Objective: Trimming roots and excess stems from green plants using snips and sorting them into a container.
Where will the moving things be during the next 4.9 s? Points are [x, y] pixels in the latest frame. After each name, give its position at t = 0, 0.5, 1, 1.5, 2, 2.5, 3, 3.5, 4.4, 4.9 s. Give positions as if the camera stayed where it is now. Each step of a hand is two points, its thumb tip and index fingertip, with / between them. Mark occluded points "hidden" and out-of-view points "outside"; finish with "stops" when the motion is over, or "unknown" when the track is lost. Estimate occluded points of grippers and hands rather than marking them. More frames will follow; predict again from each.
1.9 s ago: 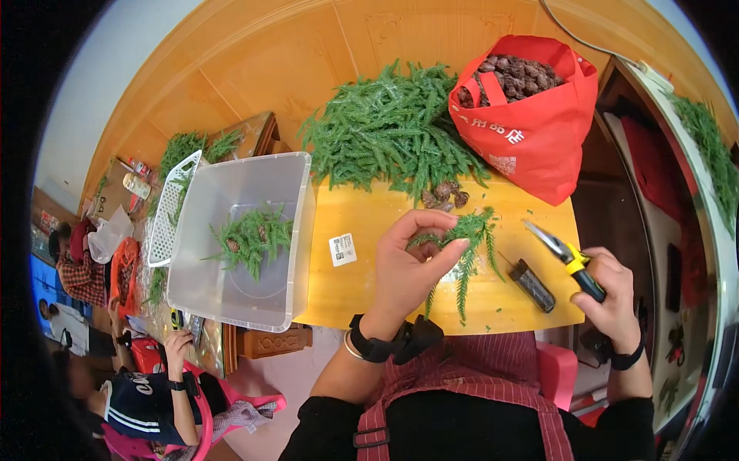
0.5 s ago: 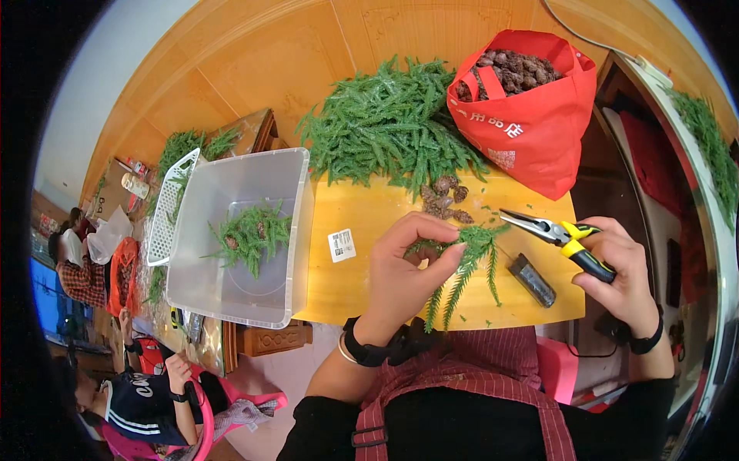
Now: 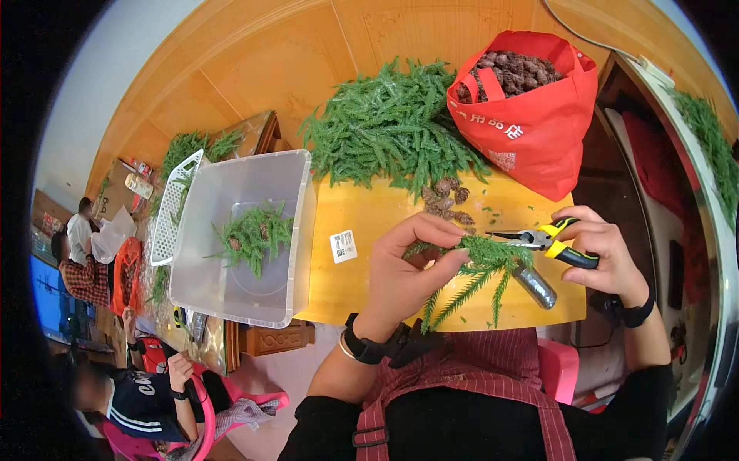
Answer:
green pine sprig: [479, 257] [482, 245] [492, 250] [490, 258] [492, 254] [494, 253] [481, 248] [487, 247] [475, 240] [470, 238]
yellow and black pliers: [546, 241] [549, 234] [560, 193] [480, 213] [501, 206] [519, 182] [530, 231] [541, 209] [500, 203] [494, 204]
left hand: [458, 254]/[452, 242] [463, 244]/[453, 234] [475, 250]/[467, 236] [476, 250]/[469, 239] [478, 247]/[479, 225] [478, 247]/[481, 224] [468, 251]/[459, 226] [470, 246]/[463, 224] [476, 242]/[465, 217] [469, 238]/[464, 215]
right hand: [562, 284]/[578, 258] [557, 278]/[571, 261] [555, 240]/[558, 223] [507, 241]/[520, 236] [512, 237]/[525, 235] [510, 235]/[514, 227] [544, 264]/[551, 258] [541, 254]/[552, 249] [492, 247]/[497, 238] [490, 252]/[492, 244]

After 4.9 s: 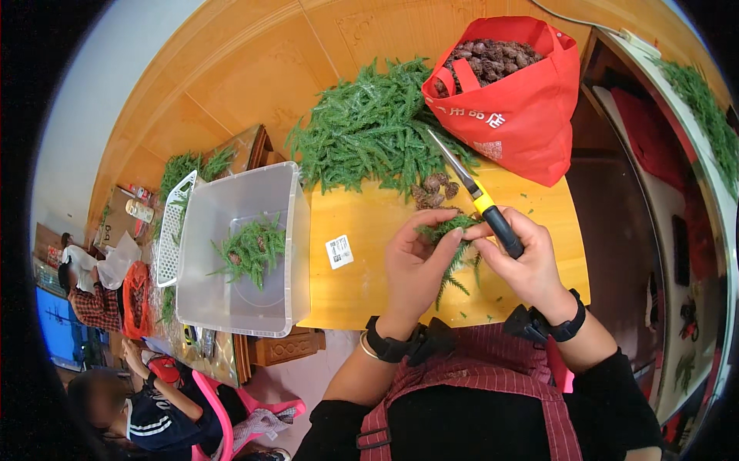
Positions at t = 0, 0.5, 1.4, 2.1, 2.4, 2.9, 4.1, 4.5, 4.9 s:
yellow and black pliers: [479, 197] [478, 171] [508, 197] [499, 248] [498, 250] [502, 250] [505, 240] stops
left hand: [456, 234]/[450, 211] [460, 230]/[454, 195] [454, 227]/[438, 208] [446, 221]/[432, 204] [447, 225]/[436, 209] [447, 227]/[438, 211] [443, 217]/[440, 199] [445, 216]/[443, 199] [444, 217]/[437, 198]
right hand: [480, 247]/[481, 237] [477, 230]/[484, 209] [513, 234]/[509, 231] [510, 294]/[492, 268] [512, 291]/[490, 267] [512, 291]/[493, 275] [514, 272]/[517, 263] [516, 268]/[519, 250] [514, 283]/[510, 258]

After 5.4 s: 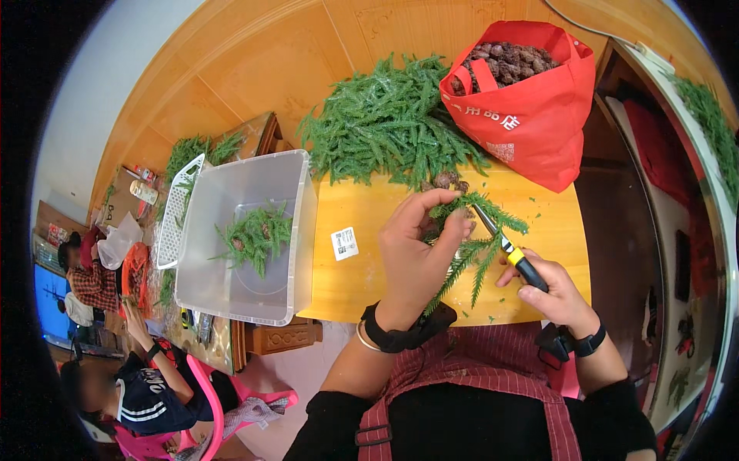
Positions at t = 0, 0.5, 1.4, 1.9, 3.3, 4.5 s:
green pine sprig: [473, 224] [473, 224] [475, 233] [473, 230] [473, 244] [449, 206]
yellow and black pliers: [512, 251] [512, 250] [533, 242] [519, 253] [514, 248] [510, 252]
left hand: [456, 213]/[448, 193] [456, 214]/[453, 197] [459, 222]/[462, 212] [463, 226]/[459, 209] [461, 218]/[462, 212] [454, 222]/[445, 210]
right hand: [521, 292]/[507, 275] [519, 287]/[519, 276] [545, 272]/[550, 253] [531, 295]/[519, 278] [525, 290]/[528, 278] [537, 281]/[516, 286]

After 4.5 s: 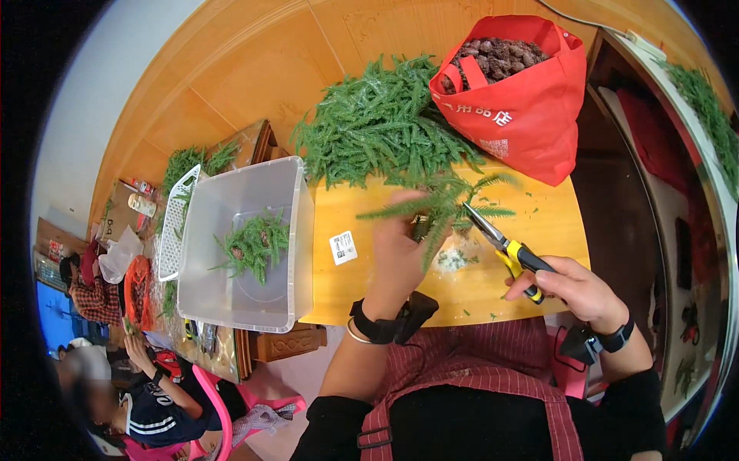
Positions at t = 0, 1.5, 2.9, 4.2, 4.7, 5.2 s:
green pine sprig: [445, 205] [481, 246] [443, 210] [437, 212] [446, 214] [453, 220]
left hand: [450, 221]/[441, 210] [463, 248]/[466, 231] [456, 227]/[447, 218] [453, 233]/[447, 221] [457, 232]/[445, 221] [461, 235]/[443, 222]
right hand: [536, 276]/[515, 282] [522, 294]/[505, 272] [521, 300]/[510, 271] [524, 301]/[526, 285] [533, 301]/[513, 288] [522, 306]/[512, 278]

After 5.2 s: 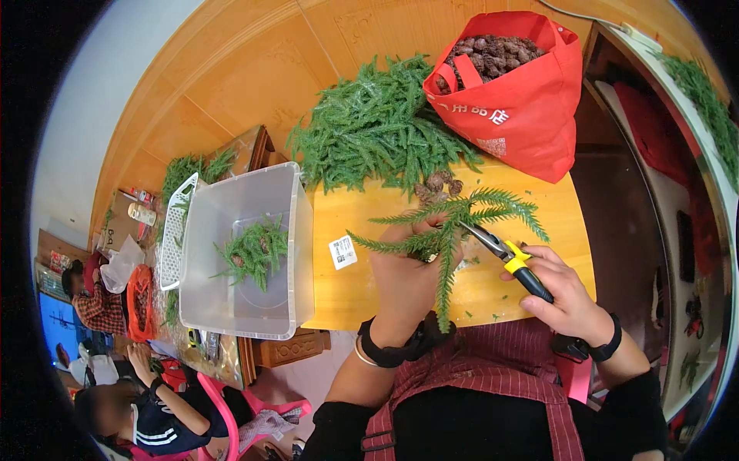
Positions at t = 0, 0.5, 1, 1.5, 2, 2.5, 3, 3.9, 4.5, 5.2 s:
green pine sprig: [450, 222] [443, 219] [435, 214] [442, 206] [438, 212] [442, 211] [442, 212] [455, 213] [451, 214] [461, 213]
left hand: [458, 238]/[440, 226] [456, 235]/[441, 223] [453, 235]/[445, 225] [455, 233]/[450, 224] [454, 242]/[436, 232] [452, 240]/[436, 229] [452, 236]/[447, 212] [456, 237]/[456, 218] [450, 232]/[455, 218] [467, 240]/[453, 198]
right hand: [522, 307]/[512, 279] [526, 308]/[523, 290] [530, 309]/[527, 290] [538, 299]/[518, 280] [536, 305]/[538, 299] [543, 305]/[527, 296] [544, 301]/[525, 295] [547, 302]/[529, 306] [536, 302]/[532, 298] [557, 254]/[555, 288]

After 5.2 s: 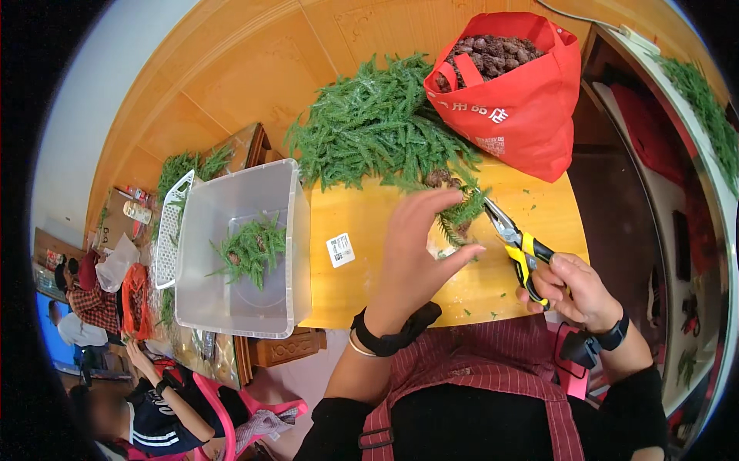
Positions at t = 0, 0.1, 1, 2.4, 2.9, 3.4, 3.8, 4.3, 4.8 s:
green pine sprig: [460, 211] [458, 210] [465, 223] [462, 226] [464, 236] [372, 209] [378, 235] [389, 253] [389, 253]
yellow and black pliers: [518, 245] [518, 249] [527, 247] [520, 248] [527, 259] [523, 224] [535, 207] [524, 197] [524, 197]
left hand: [466, 238]/[453, 196] [465, 237]/[453, 203] [452, 218]/[451, 206] [451, 216]/[450, 206] [453, 241]/[446, 223] [388, 228]/[380, 225] [430, 269]/[414, 248] [465, 237]/[459, 221] [463, 231]/[459, 218]
right hand: [556, 252]/[554, 285] [558, 250]/[558, 285] [561, 260]/[562, 296] [566, 257]/[558, 297] [580, 258]/[551, 309] [549, 255]/[551, 261] [550, 238]/[555, 228] [507, 238]/[511, 235] [497, 222]/[501, 223]

